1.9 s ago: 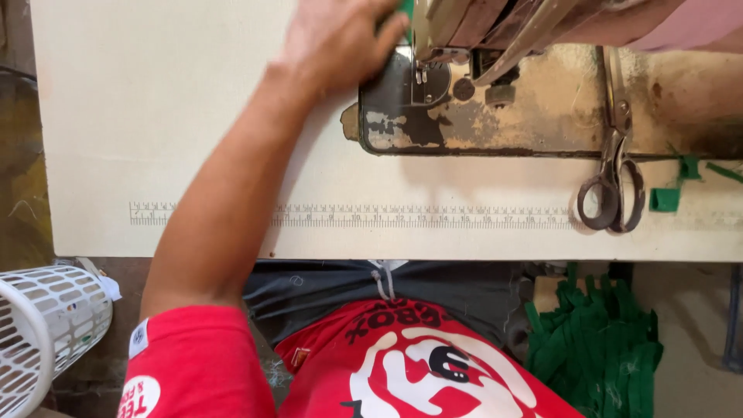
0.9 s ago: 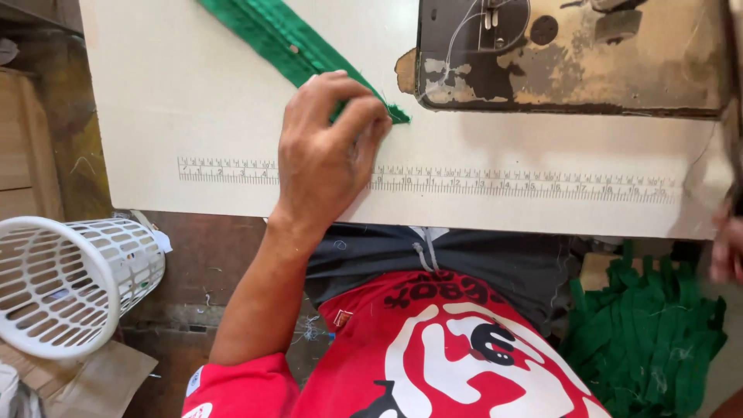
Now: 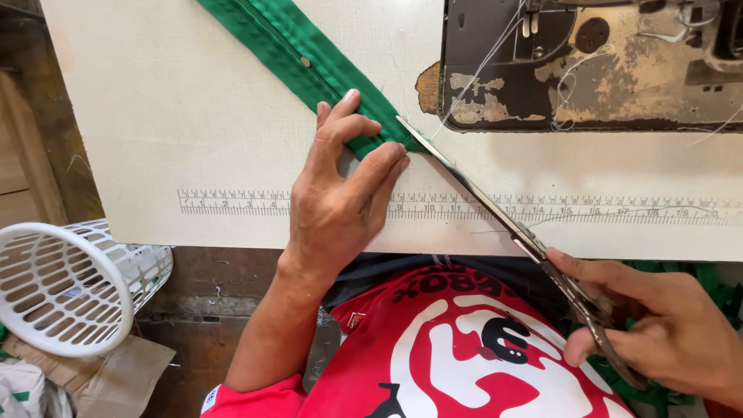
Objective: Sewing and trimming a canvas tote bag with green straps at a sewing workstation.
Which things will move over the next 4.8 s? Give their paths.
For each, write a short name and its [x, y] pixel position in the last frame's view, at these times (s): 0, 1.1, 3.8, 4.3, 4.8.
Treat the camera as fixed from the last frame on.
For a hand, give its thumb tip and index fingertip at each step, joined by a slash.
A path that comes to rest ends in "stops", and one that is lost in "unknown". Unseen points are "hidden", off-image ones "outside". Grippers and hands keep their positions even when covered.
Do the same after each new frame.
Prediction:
green zipper strip: [302, 60] [354, 303] hidden hidden hidden
large metal scissors: [541, 257] [613, 304] hidden hidden hidden
left hand: [400, 157]/[399, 155] [456, 273]/[445, 216] outside outside unknown
right hand: [580, 333]/[555, 255] [699, 378]/[622, 287] unknown

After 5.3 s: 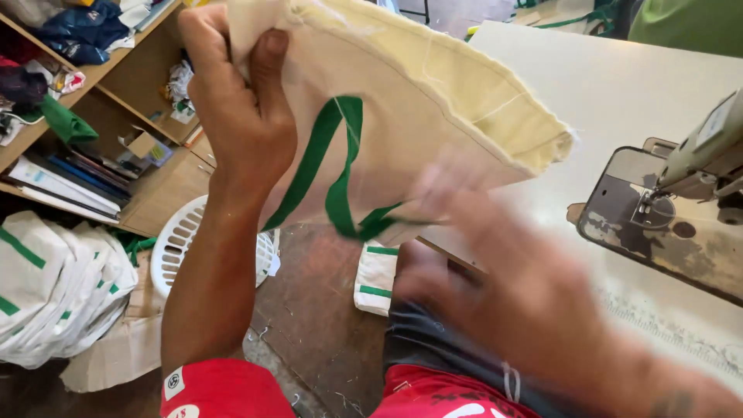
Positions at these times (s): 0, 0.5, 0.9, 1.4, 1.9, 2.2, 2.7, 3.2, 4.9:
large metal scissors: hidden hidden outside outside outside outside outside outside [664, 413]
canvas tote bag with green straps: [377, 139] [368, 244] [468, 241] [493, 240] [519, 235] [514, 234] [508, 224] [497, 224] hidden
left hand: [269, 36]/[245, 46] [349, 87]/[331, 52] [555, 231]/[544, 237] [558, 218]/[562, 172] [586, 211]/[620, 177] [575, 186]/[586, 174] [565, 202]/[571, 165] [561, 218]/[561, 170] unknown
right hand: [392, 273]/[424, 196] [463, 315]/[481, 337] [539, 330]/[548, 363] [566, 354]/[574, 354] outside outside unknown

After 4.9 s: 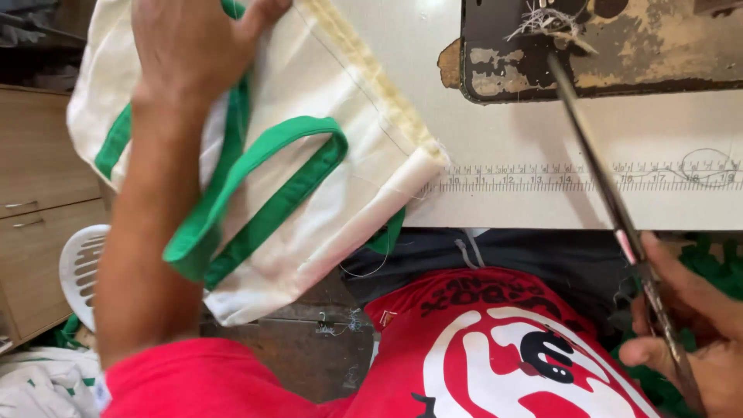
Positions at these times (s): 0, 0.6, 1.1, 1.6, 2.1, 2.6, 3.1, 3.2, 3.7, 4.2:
large metal scissors: [629, 244] [600, 315] [572, 265] [569, 285] [560, 264] [566, 262] [564, 261] [567, 255] [547, 244] [561, 268]
canvas tote bag with green straps: hidden [269, 139] [265, 144] [277, 148] [282, 156] [298, 174] [302, 173] [299, 168] [309, 175] [300, 164]
right hand: [624, 353]/[648, 240] outside/[608, 296] [608, 365]/[592, 324] [576, 382]/[579, 262] [561, 361]/[570, 241] [569, 380]/[584, 253] [575, 370]/[580, 252] [577, 378]/[588, 253] [530, 344]/[564, 228] [556, 370]/[573, 249]

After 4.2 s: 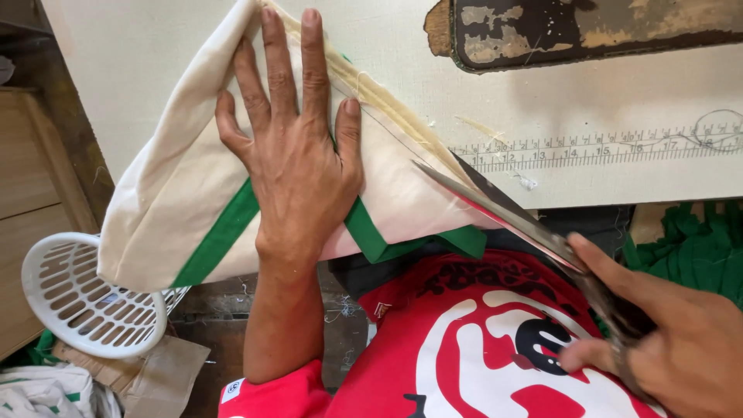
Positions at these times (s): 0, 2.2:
canvas tote bag with green straps: [279, 163] [326, 132]
left hand: [354, 100]/[310, 23] [489, 68]/outside
right hand: [565, 359]/[578, 233] [627, 141]/[658, 74]

